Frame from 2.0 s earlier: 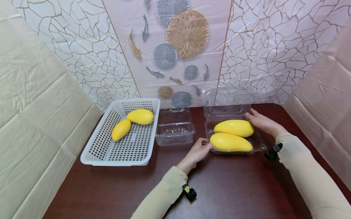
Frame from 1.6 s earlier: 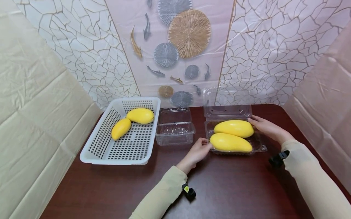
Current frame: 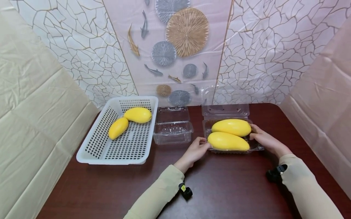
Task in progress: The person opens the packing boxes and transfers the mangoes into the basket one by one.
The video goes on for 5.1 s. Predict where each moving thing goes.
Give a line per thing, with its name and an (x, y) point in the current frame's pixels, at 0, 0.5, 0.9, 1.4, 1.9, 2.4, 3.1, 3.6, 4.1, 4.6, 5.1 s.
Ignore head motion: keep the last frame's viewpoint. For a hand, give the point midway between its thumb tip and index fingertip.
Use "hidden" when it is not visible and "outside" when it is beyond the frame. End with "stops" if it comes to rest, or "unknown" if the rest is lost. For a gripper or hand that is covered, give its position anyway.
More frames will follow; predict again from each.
long yellow mango: (228, 142) (228, 142) (228, 142) (228, 142) (228, 142) (231, 143) (232, 143) (237, 143) stops
left hand: (213, 142) (212, 145) (211, 149) (211, 139) (220, 136) (225, 138) (227, 141) (231, 141) (234, 139) stops

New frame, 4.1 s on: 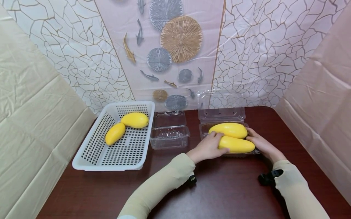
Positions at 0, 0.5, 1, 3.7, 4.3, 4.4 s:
long yellow mango: (234, 145) (234, 145) (234, 146) (251, 123) (213, 105) (205, 103)
left hand: (230, 142) (232, 142) (232, 142) (246, 119) (212, 102) (203, 100)

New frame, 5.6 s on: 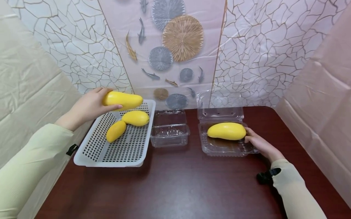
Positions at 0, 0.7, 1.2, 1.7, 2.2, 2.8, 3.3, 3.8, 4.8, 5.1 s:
long yellow mango: (122, 100) (138, 115) (138, 122) (139, 127) (141, 131) (142, 130) (141, 129) stops
left hand: (122, 98) (131, 112) (133, 119) (134, 124) (136, 128) (136, 126) (134, 125) (136, 126) (162, 102) (180, 104)

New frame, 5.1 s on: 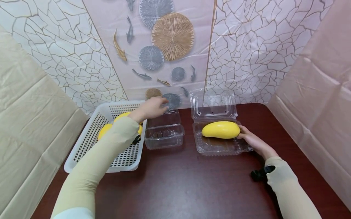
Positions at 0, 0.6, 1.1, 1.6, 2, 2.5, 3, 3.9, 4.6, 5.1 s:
plump yellow mango: (221, 130) (221, 130) (221, 130) (222, 131) (223, 133) (223, 133) (223, 133) (222, 132) (220, 128) (218, 118)
left hand: (173, 104) (207, 118) (218, 120) (223, 128) (224, 135) (223, 135) (223, 136) (221, 134) (219, 130) (216, 119)

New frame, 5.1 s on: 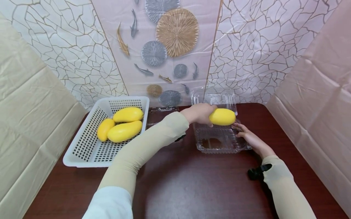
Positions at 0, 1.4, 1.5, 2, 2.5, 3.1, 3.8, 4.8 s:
plump yellow mango: (219, 116) (182, 106) (176, 106) (154, 105) (128, 109) (111, 118) (110, 131) (111, 141)
left hand: (217, 118) (182, 108) (177, 108) (154, 106) (129, 111) (112, 120) (112, 133) (112, 143)

